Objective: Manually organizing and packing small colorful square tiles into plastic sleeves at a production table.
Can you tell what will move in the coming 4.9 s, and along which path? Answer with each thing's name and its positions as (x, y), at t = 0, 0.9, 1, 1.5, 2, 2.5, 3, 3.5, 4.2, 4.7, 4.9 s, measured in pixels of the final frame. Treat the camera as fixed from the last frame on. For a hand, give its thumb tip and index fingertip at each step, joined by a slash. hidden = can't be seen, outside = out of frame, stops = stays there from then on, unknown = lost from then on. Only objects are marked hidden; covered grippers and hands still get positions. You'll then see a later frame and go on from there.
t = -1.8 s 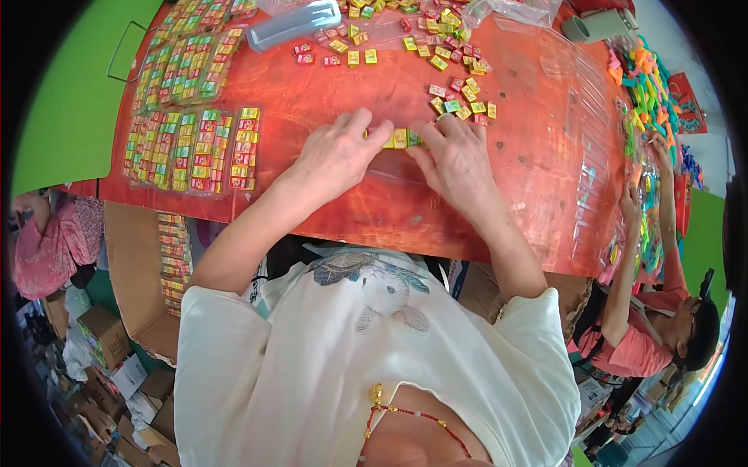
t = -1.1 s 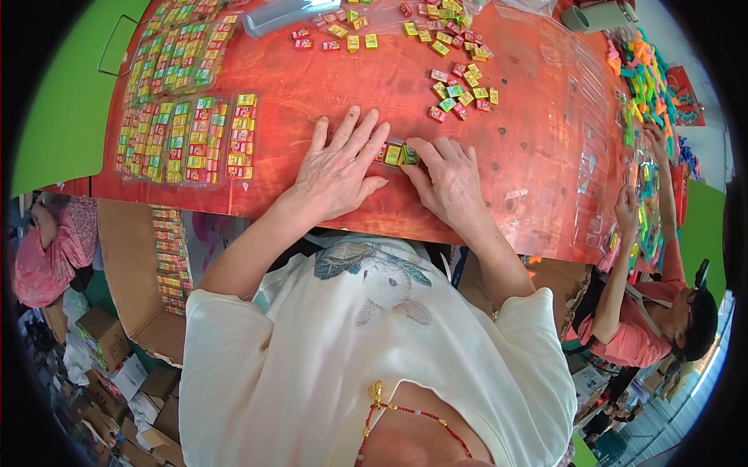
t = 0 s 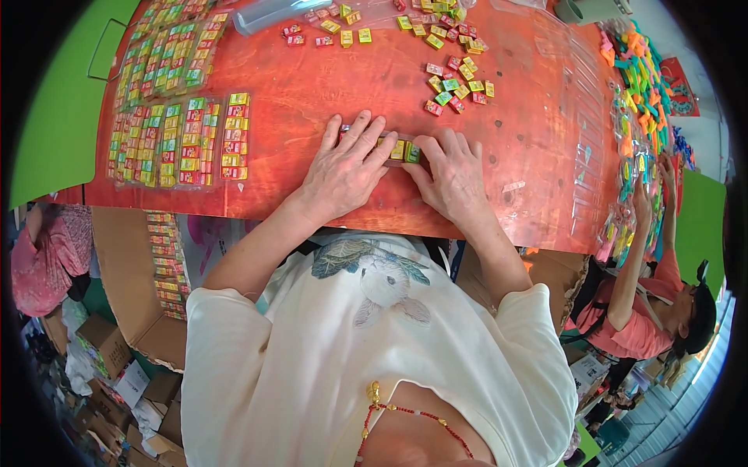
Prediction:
row of colorful tiles: (388, 147) (385, 151) (382, 149) (371, 164) (338, 145) (214, 149) (212, 134) (218, 137) stops
clear plastic sleeve: (388, 149) (386, 152) (382, 146) (375, 163) (343, 142) (216, 148) (212, 134) (218, 137) stops
row of colorful tiles: hidden hidden hidden hidden hidden hidden hidden (395, 85) (378, 108) (379, 109) (373, 118)
left hand: (378, 170)/(392, 135) (382, 170)/(393, 136) (371, 157)/(369, 106) (384, 173)/(393, 136) (352, 160)/(346, 123) (251, 138)/(233, 108) (243, 143)/(235, 103) (361, 103)/(373, 69) (365, 118)/(357, 111) (360, 120)/(357, 105) (354, 123)/(349, 113)
right hand: (408, 165)/(416, 144) (408, 162)/(414, 137) (408, 161)/(408, 139) (416, 151)/(411, 131) (418, 151)/(414, 133) (414, 156)/(410, 139) (422, 152)/(423, 129) (408, 91)/(407, 66) (393, 130)/(399, 116) (386, 120)/(385, 98) (383, 129)/(379, 106)

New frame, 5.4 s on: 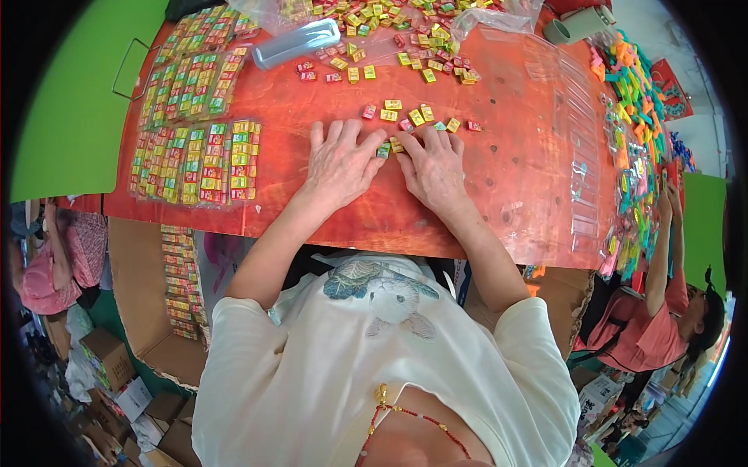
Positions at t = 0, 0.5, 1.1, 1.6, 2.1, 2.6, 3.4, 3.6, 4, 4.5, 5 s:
clear plastic sleeve: hidden hidden hidden hidden hidden hidden (519, 64) (518, 93) (511, 188) (447, 205) (411, 222)
clear plastic sleeve: hidden hidden hidden hidden hidden hidden (521, 65) (519, 94) (512, 193) (457, 209) hidden
left hand: (377, 158)/(376, 140) (370, 123)/(371, 102) (366, 161)/(355, 137) (367, 116)/(356, 104) (353, 171)/(346, 142) (383, 174)/(378, 134) (380, 178)/(377, 139) (386, 168)/(384, 129) (443, 162)/(460, 127) (452, 121)/(471, 99) (352, 173)/(354, 125)
right hand: (403, 157)/(402, 133) (415, 134)/(412, 120) (418, 133)/(414, 116) (421, 160)/(423, 143) (433, 168)/(438, 145) (510, 95)/(516, 80) (497, 67)/(501, 56) (496, 97)/(501, 86) (490, 187)/(499, 167) (417, 215)/(426, 187) (414, 168)/(416, 142)

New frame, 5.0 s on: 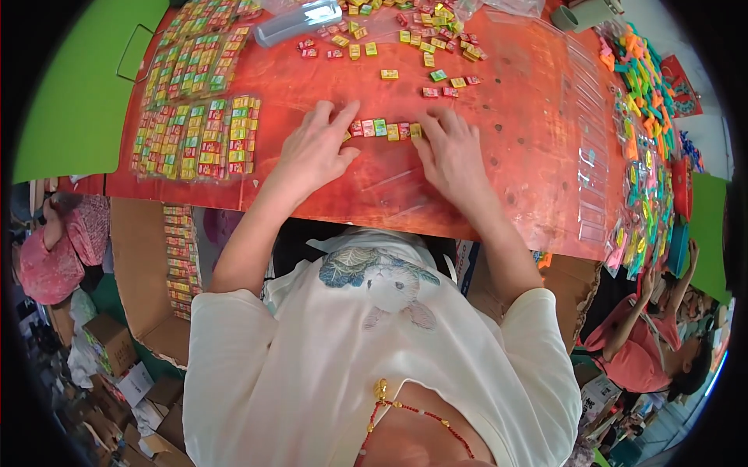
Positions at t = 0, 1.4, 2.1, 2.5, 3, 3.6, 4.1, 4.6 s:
row of colorful tiles: (380, 128) (401, 150) (414, 138) stops
clear plastic sleeve: (392, 175) (392, 175) (392, 175) (392, 175) (410, 198) (418, 165) stops
clear plastic sleeve: hidden (440, 228) (440, 228) (440, 228) (440, 228) (440, 228) (430, 229) (434, 195)
left hand: (351, 149)/(355, 101) (388, 159)/(393, 141) (406, 145)/(407, 123) (400, 149)/(406, 127) (389, 183)/(403, 139) (369, 163)/(382, 121) (362, 168)/(372, 139) (364, 151)/(375, 118)
right hand: (415, 145)/(417, 118) (417, 151)/(409, 133) (428, 134)/(423, 118) (447, 146)/(445, 131) (437, 205)/(428, 183) (467, 172)/(468, 153) (441, 245)/(431, 223) (446, 198)/(445, 174)

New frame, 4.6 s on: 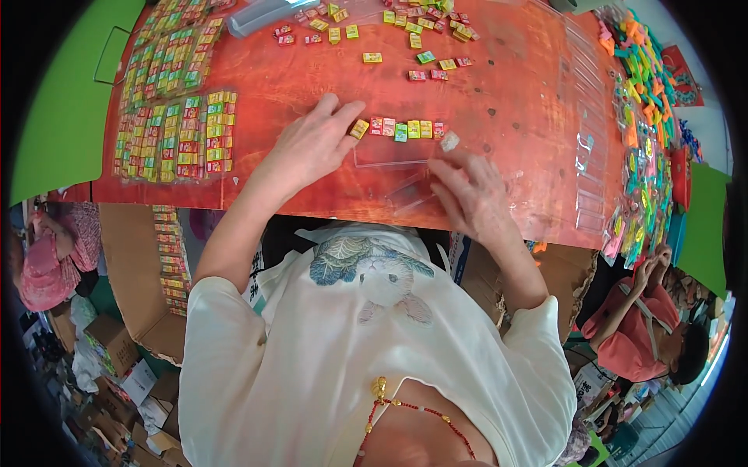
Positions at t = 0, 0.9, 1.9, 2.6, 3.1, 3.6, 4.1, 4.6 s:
row of colorful tiles: (401, 130) (401, 131) (407, 119) (407, 162) (400, 149) (396, 139) stops
clear plastic sleeve: (421, 189) (406, 183) stops
left hand: (348, 140)/(358, 105) (379, 140)/(386, 103) (393, 128)/(401, 106) (393, 175)/(397, 134) (397, 174)/(403, 126) (375, 160)/(355, 107) (370, 161)/(364, 117) (380, 157)/(371, 114)
right hand: (436, 188)/(434, 163) (430, 138)/(428, 113) (424, 125)/(421, 109) (436, 168)/(435, 142) (428, 150)/(425, 133) (433, 146)/(440, 132) (436, 136)/(437, 125) (433, 136)/(436, 129)

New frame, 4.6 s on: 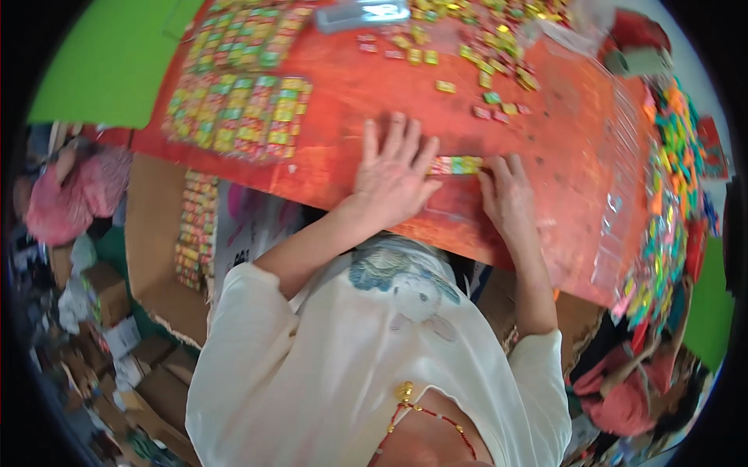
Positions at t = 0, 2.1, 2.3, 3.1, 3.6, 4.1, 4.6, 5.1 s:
row of colorful tiles: (453, 165) (278, 114) stops
clear plastic sleeve: (453, 167) (278, 114) stops
left hand: (429, 180)/(430, 138) (422, 96)/(428, 75) (441, 102)/(436, 93) (420, 71)/(418, 59) (426, 97)/(432, 78) (435, 100)/(438, 80) (467, 61)/(469, 47) (454, 50)/(452, 37)
right hand: (481, 171)/(486, 165) (491, 122)/(498, 111) (490, 123)/(497, 120) (485, 95)/(485, 83) (473, 123)/(478, 106) (489, 104)/(503, 107) (498, 74)/(501, 66) (495, 84)/(498, 76)

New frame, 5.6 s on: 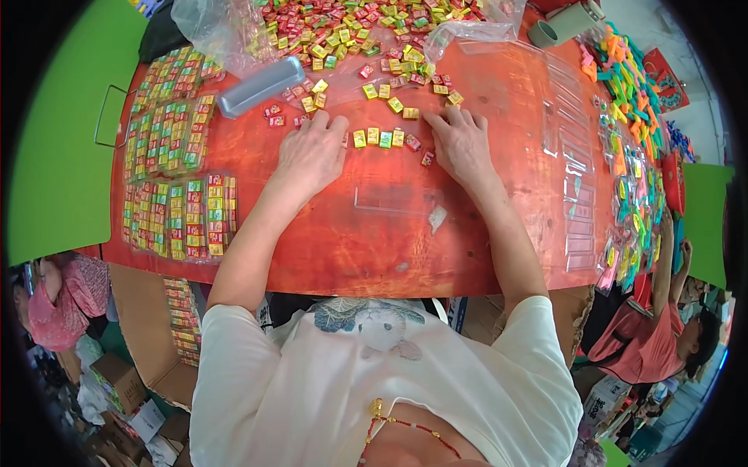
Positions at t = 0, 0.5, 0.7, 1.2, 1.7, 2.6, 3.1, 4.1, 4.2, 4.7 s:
row of colorful tiles: (385, 139) (385, 134) (383, 138) (384, 139) (384, 139) (382, 139) (401, 199) (398, 193) stops
small green tile: (386, 139) (386, 139) (386, 139) (386, 139) (386, 139) (378, 140) (398, 202) (398, 195) (398, 197) hidden
left hand: (340, 147)/(337, 131) (350, 146)/(345, 127) (349, 149)/(347, 122) (349, 138)/(342, 114) (365, 154)/(362, 117) (365, 148)/(374, 129) (382, 209)/(399, 185) (384, 220)/(393, 168) (387, 219)/(393, 167) (390, 210)/(400, 180)
right hand: (436, 130)/(431, 120) (415, 140)/(426, 134) (408, 132)/(417, 124) (381, 51)/(386, 47) (427, 119)/(429, 111) (404, 146)/(401, 127) (425, 214)/(426, 192) (417, 220)/(406, 206) (418, 219)/(407, 205) (434, 199)/(427, 185)

